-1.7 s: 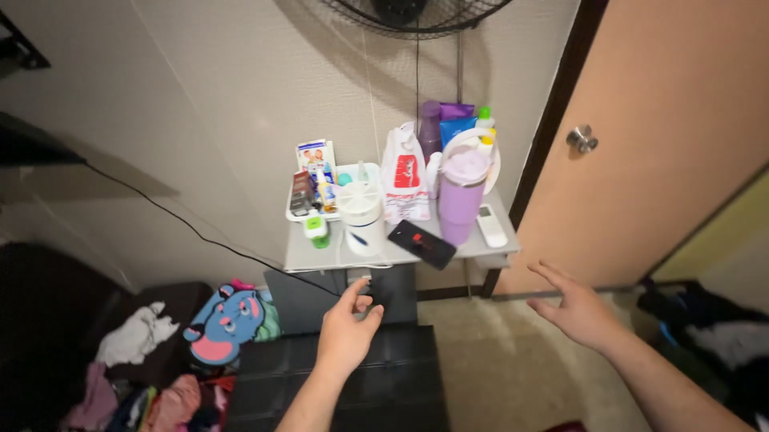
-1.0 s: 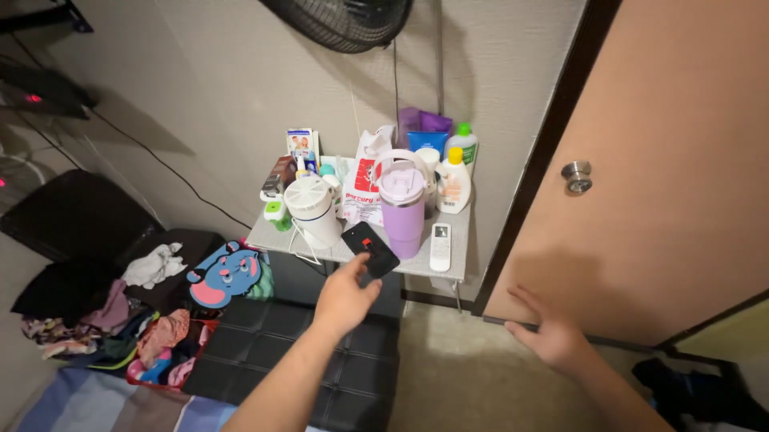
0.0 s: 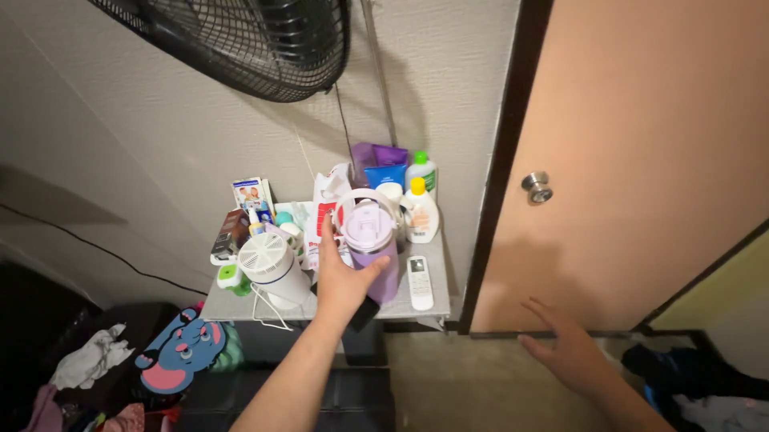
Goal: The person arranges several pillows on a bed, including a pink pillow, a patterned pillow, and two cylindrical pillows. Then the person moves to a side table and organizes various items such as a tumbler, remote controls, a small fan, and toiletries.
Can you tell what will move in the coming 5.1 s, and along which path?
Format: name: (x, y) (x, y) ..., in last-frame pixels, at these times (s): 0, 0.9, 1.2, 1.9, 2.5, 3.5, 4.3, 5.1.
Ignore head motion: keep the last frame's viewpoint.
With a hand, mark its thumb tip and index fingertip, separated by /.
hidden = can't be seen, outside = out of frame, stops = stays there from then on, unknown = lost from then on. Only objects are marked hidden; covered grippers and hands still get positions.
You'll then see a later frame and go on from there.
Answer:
lilac tumbler with handle: (374, 250) (370, 251) (359, 243) (377, 392) (375, 422) (560, 400) (452, 345) (403, 332)
left hand: (387, 262)/(327, 215) (395, 252)/(347, 229) (395, 237)/(335, 227) (405, 419)/(342, 376) outside/(340, 392) (576, 390)/(551, 390) (451, 338)/(447, 351) (404, 331)/(399, 337)
right hand: (521, 340)/(523, 302) (495, 289)/(480, 263) (498, 282)/(479, 260) (404, 370)/(390, 360) (398, 410)/(395, 406) (614, 394)/(601, 370) (576, 363)/(573, 357) (525, 368)/(519, 362)

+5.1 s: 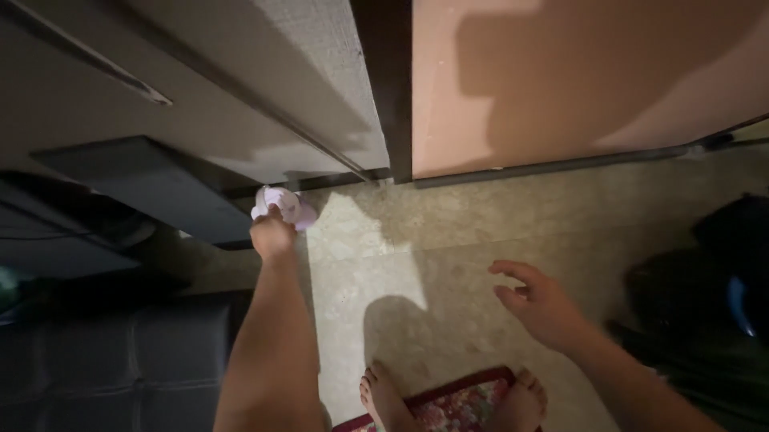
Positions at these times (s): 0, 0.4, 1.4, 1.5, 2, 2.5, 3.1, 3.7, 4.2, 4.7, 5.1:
left hand: (281, 212)/(277, 221) (264, 205)/(270, 217) (353, 368)/(333, 320) outside/(352, 429) unknown
right hand: (503, 290)/(492, 270) (475, 280)/(461, 257) outside/(609, 391) outside unknown

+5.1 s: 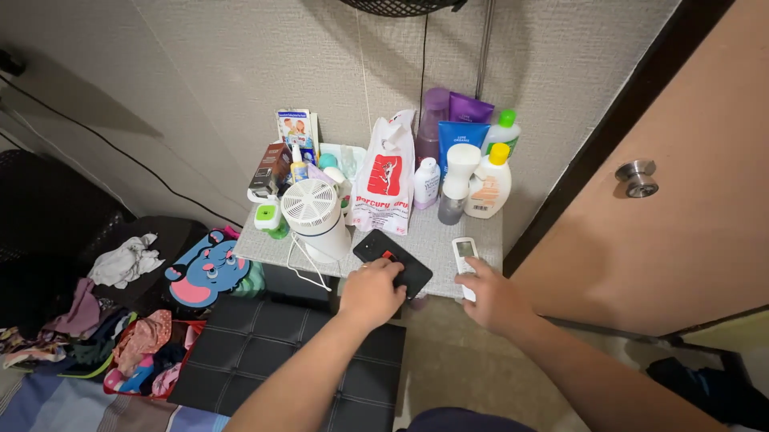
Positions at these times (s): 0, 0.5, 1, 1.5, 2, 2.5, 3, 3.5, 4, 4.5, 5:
left hand: (402, 289)/(400, 269) (410, 305)/(408, 285) (434, 287)/(431, 271) (477, 278)/(471, 258) (397, 281)/(391, 262) (282, 264)/(284, 252) (263, 244)/(262, 227) (281, 228)/(267, 205) (283, 230)/(257, 198) (285, 224)/(263, 207) (263, 227)/(243, 206)
right hand: (469, 302)/(457, 281) (476, 293)/(473, 292) (479, 301)/(471, 286) (499, 310)/(481, 279) (473, 296)/(466, 268) (410, 308)/(407, 282) (402, 308)/(400, 277) (473, 260)/(542, 214) (431, 289)/(439, 254) (441, 290)/(445, 262) (438, 291)/(437, 267)

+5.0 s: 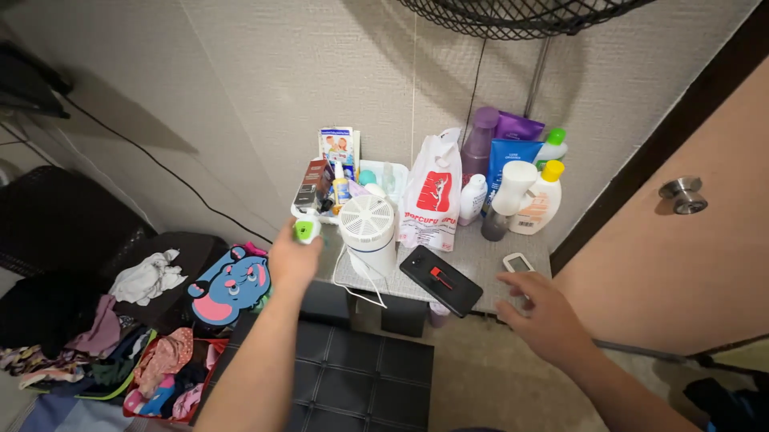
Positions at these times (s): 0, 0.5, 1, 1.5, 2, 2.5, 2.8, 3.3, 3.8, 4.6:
green and white plug-in repellent: (306, 230) (307, 228) (330, 207) (443, 253) (487, 250) (483, 261) (463, 261) (493, 248) stops
left hand: (319, 239)/(296, 218) (321, 239)/(302, 216) (335, 224)/(321, 187) (449, 277)/(444, 228) (485, 257)/(477, 224) (509, 284)/(484, 240) (477, 279)/(457, 242) (502, 265)/(484, 234) (502, 264)/(483, 238) (485, 259)/(476, 218)
right hand: (500, 304)/(495, 280) (485, 302)/(479, 278) (498, 308)/(492, 282) (484, 306)/(492, 262) (493, 290)/(498, 254) (484, 302)/(509, 259) (518, 307)/(527, 277) (551, 299)/(555, 277) (550, 294)/(552, 269) (521, 290)/(516, 270)

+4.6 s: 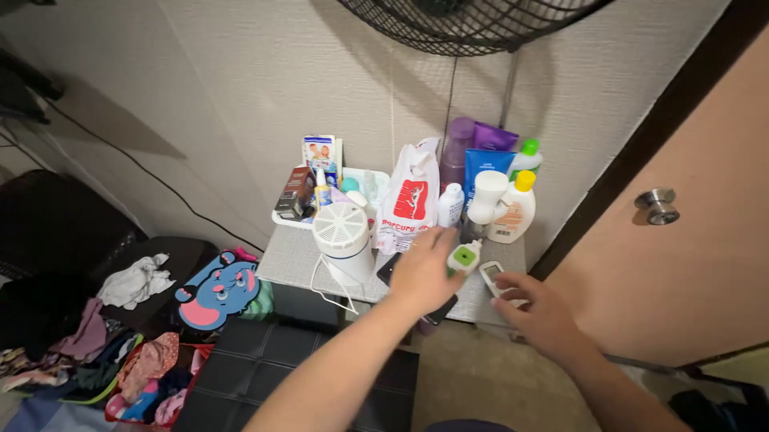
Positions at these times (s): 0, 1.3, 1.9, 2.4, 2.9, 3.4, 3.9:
small white cylindrical fan: (344, 242) (292, 239) (285, 235) stops
white and red plastic bag: (410, 198) (410, 198) (410, 198) (410, 198) (419, 200) (416, 197) (395, 183)
left hand: (458, 269)/(449, 228) (305, 243)/(278, 200) (298, 241)/(273, 199) (354, 235)/(346, 200) (411, 222)/(380, 190) (419, 222)/(392, 203) (393, 197)/(386, 195)
right hand: (494, 301)/(491, 280) (435, 300)/(438, 275) (438, 302)/(440, 277) (468, 275)/(473, 248) (519, 283)/(526, 254) (537, 276)/(543, 247) (536, 282)/(538, 253)

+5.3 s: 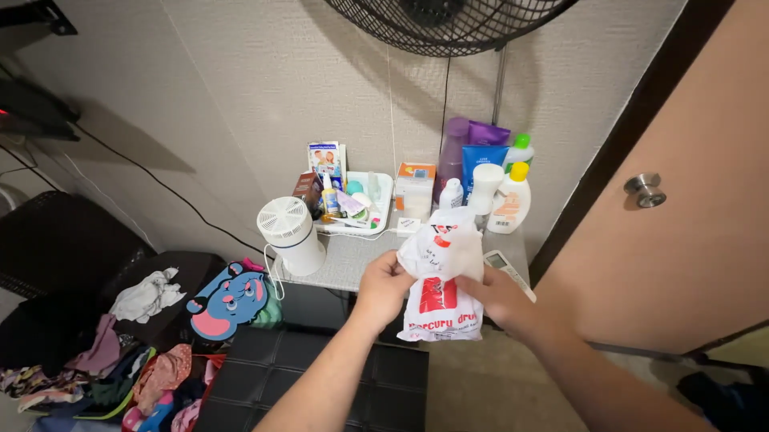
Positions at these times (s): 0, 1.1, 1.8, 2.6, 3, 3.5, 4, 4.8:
white and red plastic bag: (441, 278) (456, 296) (514, 257) (509, 237) (431, 219) (403, 151) (387, 137) (359, 167)
left hand: (422, 268)/(418, 265) (432, 317)/(451, 291) (506, 286)/(484, 248) (522, 263)/(489, 242) (426, 238)/(404, 213) (374, 216)/(358, 197) (370, 181)/(365, 176) (366, 202)/(359, 195)
right hand: (449, 278)/(446, 286) (467, 269)/(474, 272) (503, 273)/(505, 258) (508, 247)/(505, 243) (442, 222)/(445, 212) (417, 155)/(428, 153) (405, 143)/(410, 144) (378, 164)/(379, 156)

